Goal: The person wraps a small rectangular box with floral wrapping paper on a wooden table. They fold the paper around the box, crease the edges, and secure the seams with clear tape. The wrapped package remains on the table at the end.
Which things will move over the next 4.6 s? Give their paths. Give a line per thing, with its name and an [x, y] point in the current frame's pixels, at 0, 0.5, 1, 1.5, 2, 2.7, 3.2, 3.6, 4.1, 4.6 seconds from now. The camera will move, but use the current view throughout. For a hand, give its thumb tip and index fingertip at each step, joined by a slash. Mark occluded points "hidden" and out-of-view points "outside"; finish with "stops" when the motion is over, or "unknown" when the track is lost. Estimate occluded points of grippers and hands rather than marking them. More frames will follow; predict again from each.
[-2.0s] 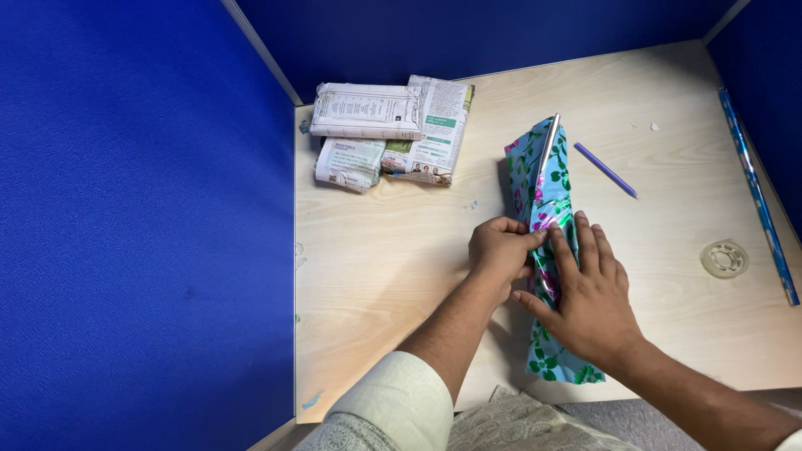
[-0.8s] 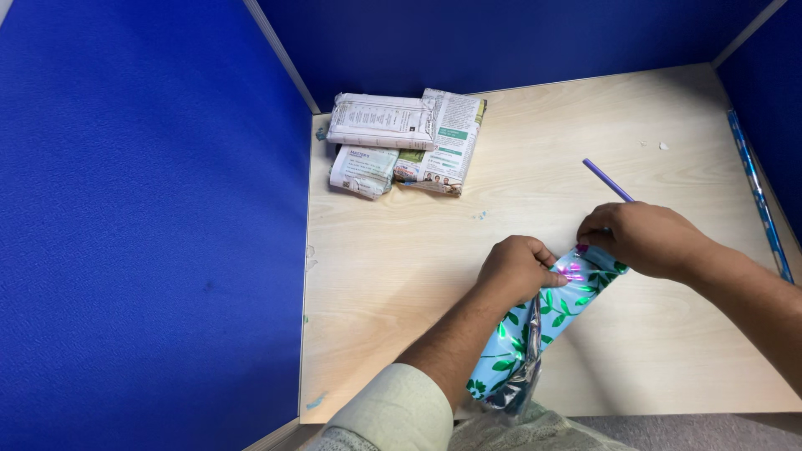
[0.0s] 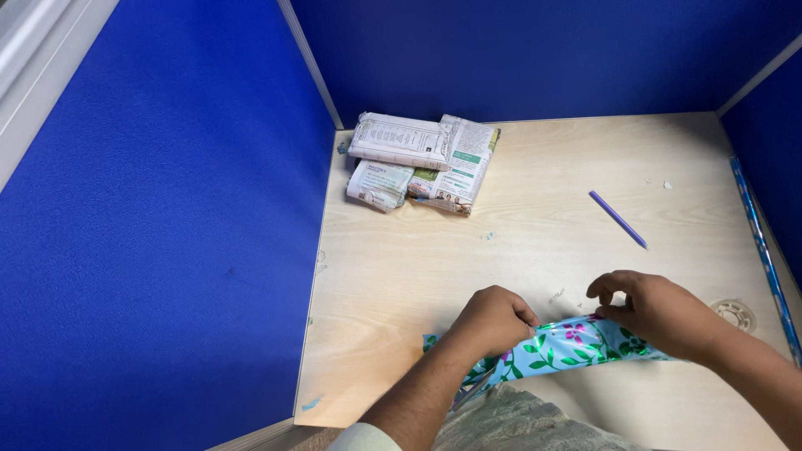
box in blue floral wrapping paper: [551, 350] [541, 369] [542, 382] [539, 310] [545, 295] [547, 293] [535, 297] stops
left hand: [529, 337]/[533, 327] [518, 352]/[521, 340] [488, 353]/[496, 348] [499, 285]/[502, 285] [489, 289]/[491, 274] [469, 252]/[468, 253] [503, 227]/[508, 222] [565, 327]/[551, 289] [561, 330]/[578, 283] [560, 331]/[565, 292]
right hand: [597, 313]/[594, 300] [582, 378]/[586, 349] [576, 420]/[586, 373] [584, 340]/[590, 294] [580, 322]/[587, 278] [579, 325]/[588, 281] [578, 329]/[587, 287] [575, 328]/[586, 288] stops

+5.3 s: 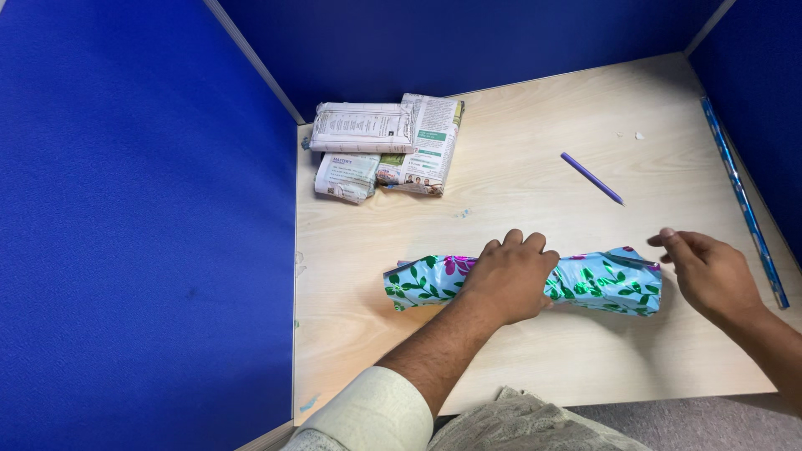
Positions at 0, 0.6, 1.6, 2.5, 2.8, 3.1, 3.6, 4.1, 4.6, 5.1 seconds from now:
roll of clear tape: [706, 261] [705, 260] [550, 219] [547, 224] [546, 227] [542, 230] [546, 228] [553, 228] [557, 232] [557, 237]
left hand: [547, 307]/[548, 269] [545, 294]/[537, 257] [546, 291]/[535, 258] [554, 210]/[545, 204] [558, 206]/[542, 202] [547, 212]/[537, 216] [549, 207]/[541, 210] [553, 208]/[548, 214] [565, 212]/[539, 231] [567, 227]/[540, 253]
right hand: [666, 240]/[661, 245] [684, 274]/[720, 249] [548, 240]/[557, 202] [552, 247]/[550, 208] [550, 248]/[546, 212] [550, 253]/[542, 216] [552, 246]/[540, 210] [546, 246]/[543, 215] [543, 254]/[546, 216] [537, 257]/[551, 220]

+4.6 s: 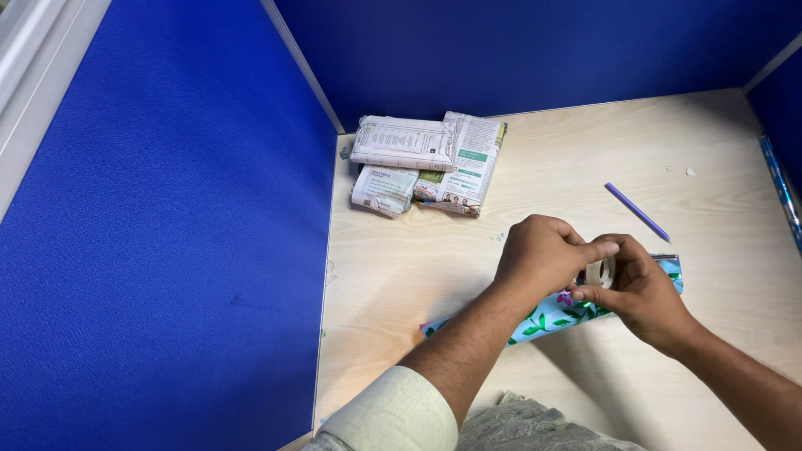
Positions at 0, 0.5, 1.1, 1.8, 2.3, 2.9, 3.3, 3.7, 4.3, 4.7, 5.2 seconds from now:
box in blue floral wrapping paper: [555, 307] [555, 307] [555, 307] [555, 307] [555, 307] [555, 307] [555, 307] [546, 315] [555, 316] [558, 326] [553, 339]
roll of clear tape: [600, 269] [598, 273] [592, 275] [589, 281] [592, 274] [603, 270] hidden hidden hidden hidden hidden
left hand: [610, 250]/[580, 266] [610, 265]/[579, 288] [570, 269]/[570, 284] [577, 267]/[565, 280] [569, 260]/[565, 268] [593, 256]/[587, 261] [590, 251]/[583, 259] [592, 320]/[587, 304] [554, 292]/[552, 297] [554, 301]/[550, 303] [557, 309]/[556, 316]
right hand: [580, 289]/[585, 250] [573, 291]/[589, 255] [574, 295]/[586, 255] [570, 294]/[581, 266] [580, 290]/[574, 261] [605, 267]/[580, 262] [600, 258]/[579, 256] [604, 253]/[587, 259] [596, 255]/[581, 262] [595, 258]/[580, 263] [594, 267]/[577, 269]

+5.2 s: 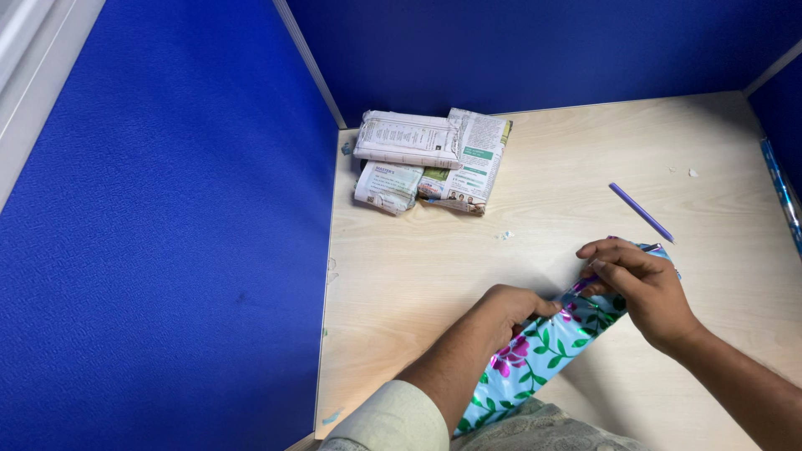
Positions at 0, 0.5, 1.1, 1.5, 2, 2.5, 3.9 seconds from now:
box in blue floral wrapping paper: [558, 336] [561, 348] [559, 347] [561, 340] [563, 306] [557, 312] [591, 317]
left hand: [563, 306]/[561, 313] [566, 326]/[558, 330] [567, 327]/[561, 319] [587, 387]/[562, 334] [583, 334]/[569, 290] [600, 321]/[578, 291] [619, 300]/[619, 288]
right hand: [602, 265]/[585, 267] [602, 288]/[587, 295] [603, 292]/[597, 309] [601, 285]/[600, 304] [619, 259]/[618, 279] [611, 259]/[612, 279] [661, 298]/[642, 308]

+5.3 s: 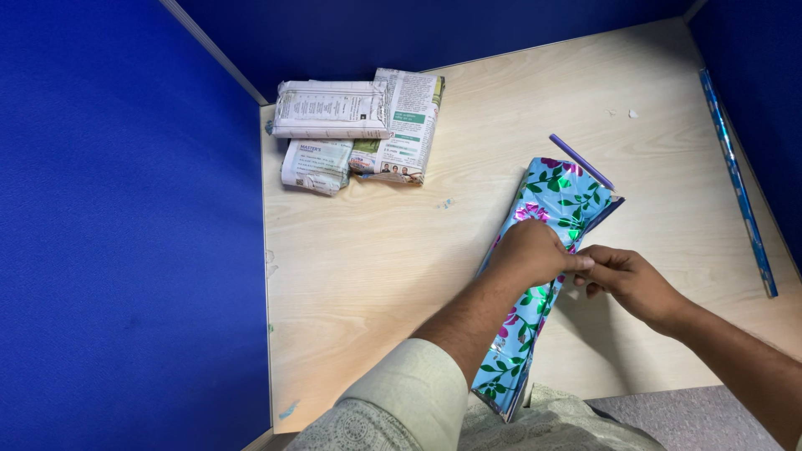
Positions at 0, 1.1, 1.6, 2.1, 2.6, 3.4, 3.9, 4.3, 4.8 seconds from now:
box in blue floral wrapping paper: [536, 279] [538, 279] [536, 275] [531, 276] [524, 272] [510, 262] [509, 250] [506, 251] [506, 258]
roll of clear tape: hidden hidden [612, 283] [617, 274] [606, 266] [596, 257] [575, 248] [574, 240] [572, 239]
left hand: [586, 269]/[557, 267] [571, 250]/[563, 252] [561, 265]/[564, 251] [579, 311]/[559, 270] [548, 279]/[546, 253] [535, 250]/[546, 238] [533, 252]/[541, 233] [537, 244]/[539, 237] [534, 252]/[529, 214]
right hand: [580, 261]/[569, 276] [587, 261]/[578, 276] [603, 257]/[580, 264] [616, 240]/[597, 254] [599, 234]/[578, 250] [589, 226]/[567, 239] [558, 228]/[547, 241] [560, 217]/[547, 229] [547, 223]/[546, 235]

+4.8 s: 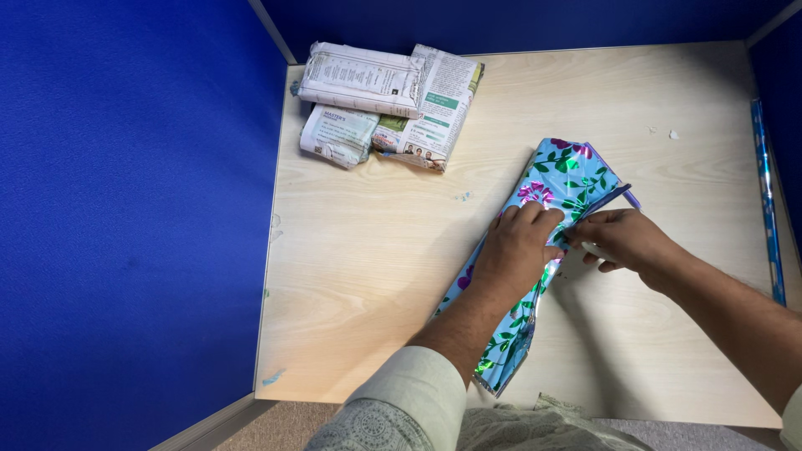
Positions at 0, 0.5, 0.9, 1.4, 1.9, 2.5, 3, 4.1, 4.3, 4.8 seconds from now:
roll of clear tape: [598, 251] [597, 252] [609, 242] hidden hidden hidden hidden [593, 252] [583, 246] [571, 242]
left hand: [559, 257]/[562, 217] [557, 252]/[560, 237] [555, 251]/[560, 249] [562, 251]/[557, 247] [561, 249]/[559, 235] [562, 249]/[555, 241] [562, 243]/[570, 220] [626, 291]/[568, 261] [603, 272]/[564, 241] [578, 255]/[565, 236]
right hand: [575, 230]/[571, 242] [572, 235]/[577, 249] [594, 211]/[580, 228] [577, 234]/[571, 248] [570, 231]/[579, 246] [566, 230]/[581, 246] [583, 219]/[595, 242] [602, 225]/[580, 236] [600, 225]/[587, 238] [591, 227]/[579, 239]

